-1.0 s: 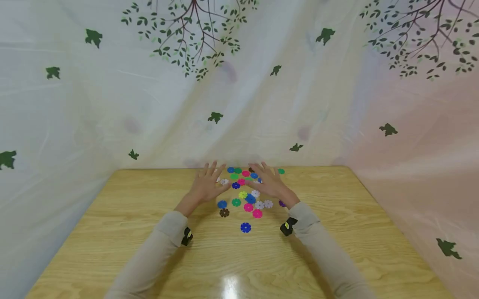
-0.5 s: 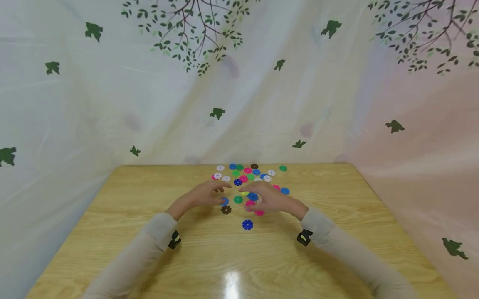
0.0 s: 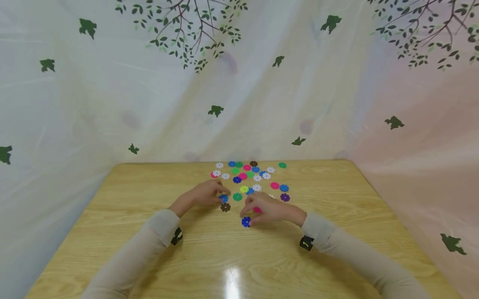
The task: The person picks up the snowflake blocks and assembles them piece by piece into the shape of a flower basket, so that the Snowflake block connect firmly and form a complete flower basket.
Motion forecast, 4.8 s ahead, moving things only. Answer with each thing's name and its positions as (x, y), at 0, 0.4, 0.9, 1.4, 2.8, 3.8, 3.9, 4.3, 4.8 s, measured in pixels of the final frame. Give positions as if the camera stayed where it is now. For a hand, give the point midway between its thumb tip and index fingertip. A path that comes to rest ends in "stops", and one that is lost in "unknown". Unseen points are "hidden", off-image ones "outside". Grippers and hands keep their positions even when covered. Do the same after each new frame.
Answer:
light blue snowflake block: (224, 199) (222, 197) (223, 188) (232, 162) (239, 166) (232, 158) (229, 157) stops
dark blue snowflake block: (246, 222) (246, 219) (246, 198) (246, 165) (246, 166) (237, 163) (234, 163) stops
left hand: (227, 198) (224, 198) (226, 186) (234, 162) (243, 165) (234, 159) (231, 158) stops
right hand: (246, 221) (246, 220) (246, 197) (247, 164) (248, 163) (241, 167) (241, 174) (248, 203) (248, 197)

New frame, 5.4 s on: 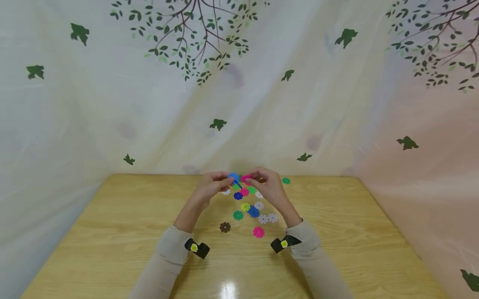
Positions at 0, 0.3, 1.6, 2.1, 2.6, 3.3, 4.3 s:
dark blue snowflake block: (238, 184) (239, 187) (231, 187) (226, 186) (226, 185) (225, 185) (234, 187)
pink snowflake block: (245, 179) (243, 182) (238, 184) (230, 187) (230, 187) (230, 186) (239, 185)
pink snowflake block: (258, 233) (258, 233) (258, 233) (258, 233) (258, 233) (258, 234) (245, 178)
right hand: (246, 179) (244, 182) (237, 187) (248, 208) (257, 229) (258, 236) (244, 176)

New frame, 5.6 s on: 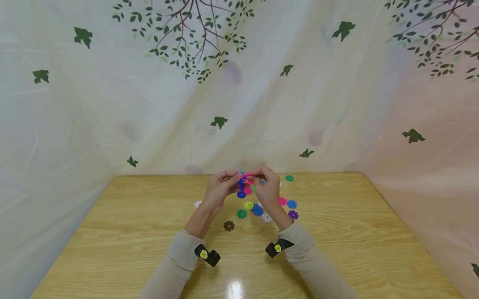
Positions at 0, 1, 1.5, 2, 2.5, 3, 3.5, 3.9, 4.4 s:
light blue snowflake block: (242, 175) (230, 166) (231, 169) (231, 168) (232, 168) (234, 169) (236, 169) (236, 170) (227, 167)
dark blue snowflake block: (242, 185) hidden hidden hidden hidden (224, 169) (226, 169) (228, 169) (216, 165)
pink snowflake block: (248, 176) (231, 175) (230, 178) (230, 177) (231, 176) (232, 178) (235, 178) (234, 179) (222, 176)
green snowflake block: (242, 213) (242, 213) (242, 213) (244, 205) (242, 175) (241, 173) (241, 174) (241, 175) (227, 176)
left hand: (242, 175) (233, 165) (233, 165) (233, 164) (233, 164) (235, 166) (238, 166) (238, 167) (227, 164)
right hand: (249, 173) (240, 191) (240, 213) (243, 203) (245, 175) (244, 175) (244, 176) (243, 177) (235, 196)

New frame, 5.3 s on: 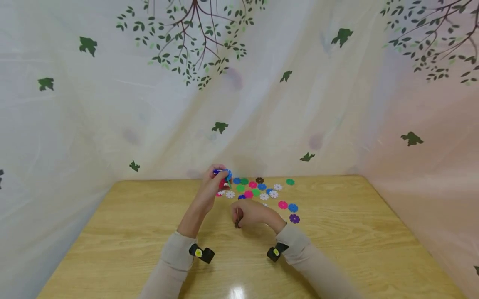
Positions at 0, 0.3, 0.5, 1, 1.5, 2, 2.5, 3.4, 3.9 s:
dark blue snowflake block: (217, 172) (218, 173) (220, 175) (222, 175) (226, 176) (227, 175) (223, 172) stops
pink snowflake block: (222, 184) (224, 184) (225, 185) (227, 187) (231, 188) hidden hidden hidden hidden
brown snowflake block: (237, 222) (241, 198) (243, 187) (243, 182) (243, 181) (243, 182) (238, 180) (232, 184) (230, 184)
right hand: (238, 222) (240, 198) (242, 188) (243, 183) (242, 181) (241, 182) (240, 180) (256, 206) (276, 220)

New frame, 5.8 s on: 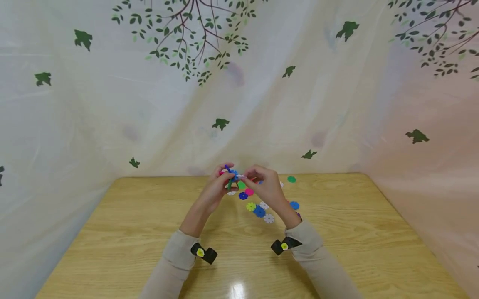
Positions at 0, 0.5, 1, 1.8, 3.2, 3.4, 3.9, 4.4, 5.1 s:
white snowflake block: (242, 177) (243, 179) (235, 180) stops
white snowflake block: (269, 218) (269, 218) (269, 218) (269, 218) (241, 176) (240, 176) stops
right hand: (243, 178) (244, 180) (238, 183) (265, 217) (243, 175) (242, 176) (241, 175) (241, 177) (239, 179)

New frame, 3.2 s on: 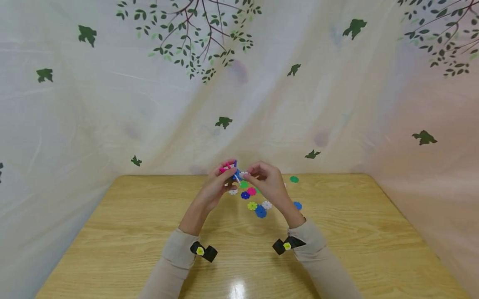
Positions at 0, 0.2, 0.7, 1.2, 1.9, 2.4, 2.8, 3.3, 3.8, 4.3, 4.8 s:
green snowflake block: hidden hidden hidden hidden hidden (213, 171) (217, 171) (219, 172) (223, 174) stops
white snowflake block: (237, 178) (237, 178) (237, 178) (238, 180) (235, 181) (228, 180) (230, 180) (231, 180) (234, 184) stops
white snowflake block: (244, 175) (243, 175) (243, 174) (243, 176) (240, 175) (234, 177) (237, 178) (238, 179) (242, 183) stops
medium blue snowflake block: (261, 213) (261, 213) (261, 213) (261, 213) (261, 213) (261, 213) (261, 214) (256, 202) (248, 176) stops
right hand: (245, 174) (245, 175) (244, 174) (244, 176) (242, 178) (246, 195) (259, 212) (257, 198) (249, 176) stops

